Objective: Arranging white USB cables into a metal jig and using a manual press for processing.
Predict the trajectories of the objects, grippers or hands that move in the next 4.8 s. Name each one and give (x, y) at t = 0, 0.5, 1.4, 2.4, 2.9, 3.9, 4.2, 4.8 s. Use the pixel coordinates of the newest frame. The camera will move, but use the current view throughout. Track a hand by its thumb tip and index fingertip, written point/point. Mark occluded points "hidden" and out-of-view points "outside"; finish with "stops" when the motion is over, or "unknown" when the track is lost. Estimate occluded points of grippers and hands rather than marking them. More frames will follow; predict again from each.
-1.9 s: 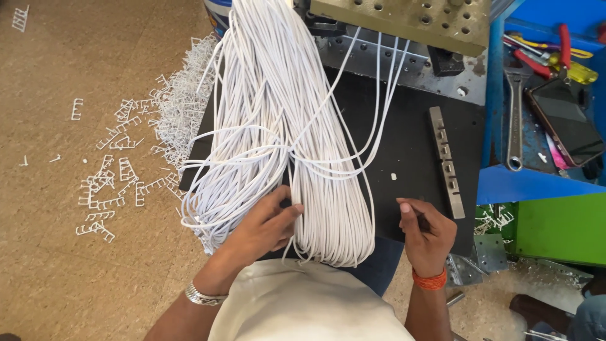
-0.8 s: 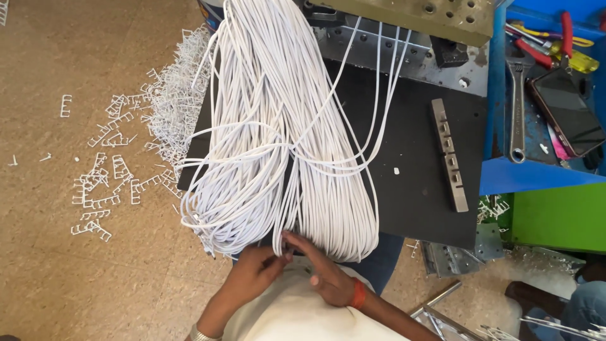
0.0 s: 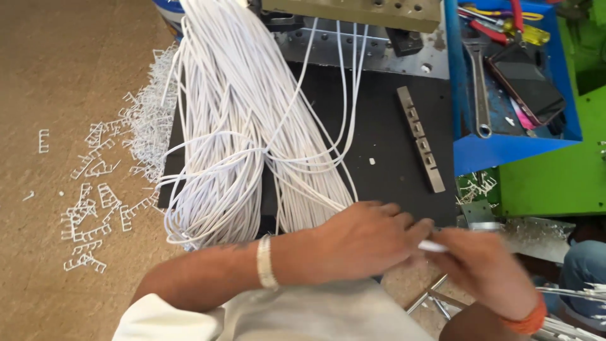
slotted metal jig bar: (419, 139) (419, 139) (419, 139) (422, 138) (412, 119) (420, 131) (413, 131) (423, 129)
bunch of four white USB cables: (398, 237) (422, 227) (413, 214) (416, 213) (407, 208) (380, 196) (383, 201) (376, 197)
left hand: (420, 258)/(411, 240) (400, 245)/(380, 242) (422, 89)/(423, 87) (422, 110)/(425, 110) (486, 162)/(486, 151) (429, 145)/(423, 145) (458, 162)/(450, 147) (434, 157)/(435, 155)
right hand: (429, 262)/(424, 245) (485, 193)/(457, 177) (466, 175)/(442, 170) (469, 179)/(447, 164) (455, 182)/(437, 169) (470, 179)/(441, 166) (456, 181)/(432, 174) (461, 179)/(427, 192)

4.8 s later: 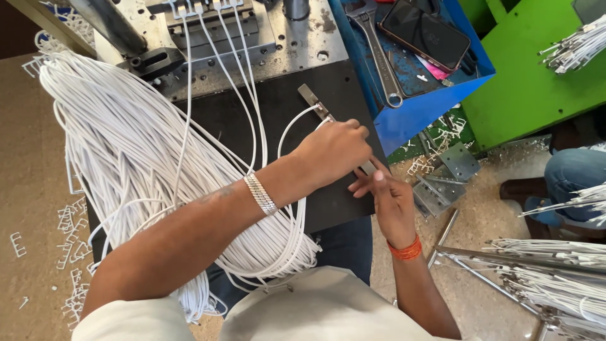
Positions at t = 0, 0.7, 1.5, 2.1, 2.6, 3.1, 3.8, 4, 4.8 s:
slotted metal jig bar: (206, 3) (206, 3) (206, 3) (206, 3) (206, 3) (236, 23) (329, 87) (334, 110) (340, 102)
bunch of four white USB cables: (258, 142) (258, 142) (258, 142) (258, 142) (258, 142) (260, 137) (23, 319) (150, 264) hidden
bunch of four white USB cables: (299, 223) (301, 212) (302, 209) (302, 209) (302, 209) (302, 209) (302, 209) (302, 209) (326, 217)
white plastic molding runner: (205, 9) (205, 9) (217, 8) (216, 61) hidden hidden hidden hidden hidden
left hand: (351, 157)/(352, 155) (355, 146)/(353, 145) (202, 19)/(201, 16) (203, 75)/(192, 74) (202, 57)/(211, 72) (230, 70)/(243, 85) outside/(11, 318) outside (327, 220)/(339, 234)
right hand: (380, 173)/(358, 193) (363, 177)/(355, 196) (346, 170)/(357, 154) (355, 172)/(363, 156) (299, 45)/(298, 36) outside (364, 106)/(377, 111) (362, 127)/(376, 124) (374, 143)/(372, 131)

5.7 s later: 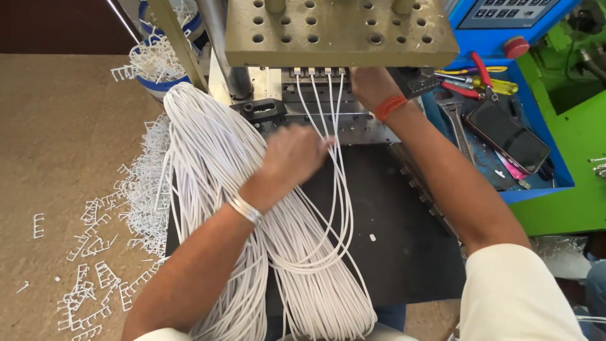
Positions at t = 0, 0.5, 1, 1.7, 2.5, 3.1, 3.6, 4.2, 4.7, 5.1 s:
bunch of four white USB cables: (339, 175) (350, 185) (343, 184) (338, 184) stops
left hand: (335, 137)/(309, 148) (308, 96)/(308, 79) (317, 104)/(310, 77) (305, 36)/(308, 31) (306, 75)/(306, 73) outside (267, 302)/(261, 284) (284, 324)/(278, 312) (285, 292)/(257, 263) (290, 303)/(258, 260)
right hand: (350, 75)/(347, 62) (342, 67)/(346, 61) (321, 71)/(328, 58) (410, 251)/(411, 244) (412, 253)/(412, 247) (405, 261)/(406, 250) (412, 297)/(408, 260) (429, 221)/(442, 199) (421, 229)/(431, 210) (421, 230)/(431, 211)

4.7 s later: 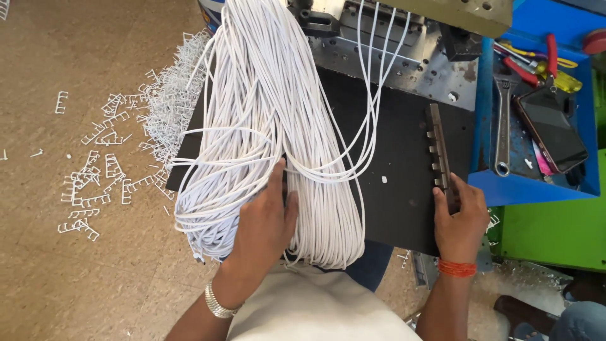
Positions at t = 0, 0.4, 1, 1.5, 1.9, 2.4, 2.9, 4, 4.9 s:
bunch of white USB cables: hidden hidden hidden (285, 220) (271, 238) (339, 258) (458, 229) (421, 234) (418, 243)
left hand: (296, 198)/(276, 165) (297, 210)/(280, 161) (296, 209)/(270, 160) (289, 236)/(268, 195) (274, 268)/(272, 277) (344, 311)/(355, 280) (453, 252)/(441, 241) (512, 208)/(510, 190) (457, 110)/(459, 108)
right hand: (437, 190)/(454, 175) (436, 191)/(453, 175) (437, 191)/(454, 175) (432, 208)/(442, 195) (286, 294)/(276, 245) (354, 315)/(345, 291) (480, 251)/(503, 238) (455, 203)/(459, 194) (481, 209)/(469, 193)

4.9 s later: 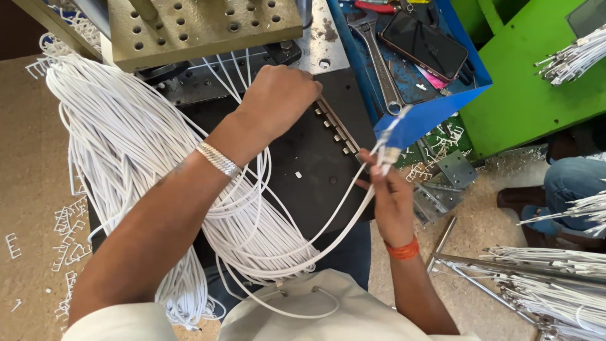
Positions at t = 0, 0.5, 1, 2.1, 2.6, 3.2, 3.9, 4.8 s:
slotted metal jig bar: (339, 129) (337, 120) (346, 122) (352, 132) (349, 130) (354, 134) (343, 128) (342, 125)
bunch of white USB cables: (341, 227) (345, 231) (344, 218) (351, 216) (349, 217) (335, 217) (313, 222) (310, 216)
left hand: (305, 94)/(308, 91) (300, 97)/(303, 94) (314, 89)/(313, 92) (367, 97)/(371, 85) (333, 113)/(328, 116) (379, 117)/(383, 108) (357, 138)/(354, 134) (364, 142)/(359, 141)
right hand: (376, 168)/(364, 158) (356, 177)/(353, 166) (377, 165)/(370, 156) (390, 165)/(373, 161) (386, 163)/(370, 160) (393, 163)/(374, 158) (389, 165)/(370, 154) (408, 160)/(381, 154)

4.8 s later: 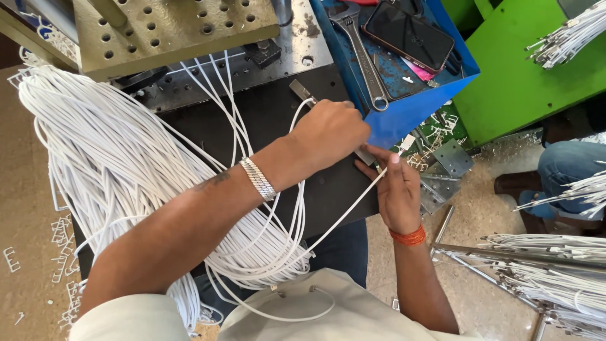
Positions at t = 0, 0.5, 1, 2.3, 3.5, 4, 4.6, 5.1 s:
slotted metal jig bar: hidden hidden hidden (201, 29) (218, 17) (254, 62) (305, 122) (279, 92)
slotted metal jig bar: (331, 123) (330, 123) (330, 130) (330, 130) (330, 130) (330, 130) (330, 130) (343, 115)
bunch of four white USB cables: (241, 137) (241, 137) (241, 137) (250, 139) (267, 121) (84, 188) hidden hidden
bunch of white USB cables: (301, 218) (300, 220) (305, 205) (305, 205) (305, 205) (305, 205) (305, 205) (322, 209)
left hand: (354, 140)/(349, 139) (354, 149)/(347, 150) (283, 108)/(260, 102) (242, 109)/(232, 108) (233, 88)/(235, 92) (69, 188)/(107, 204) (149, 277)/(170, 255) (306, 211)/(322, 226)
right hand: (398, 157)/(371, 151) (396, 157)/(369, 151) (451, 182)/(435, 186) (205, 31)/(220, 20) outside (306, 69)/(323, 82) (362, 160)/(373, 142) (374, 133)/(373, 133)

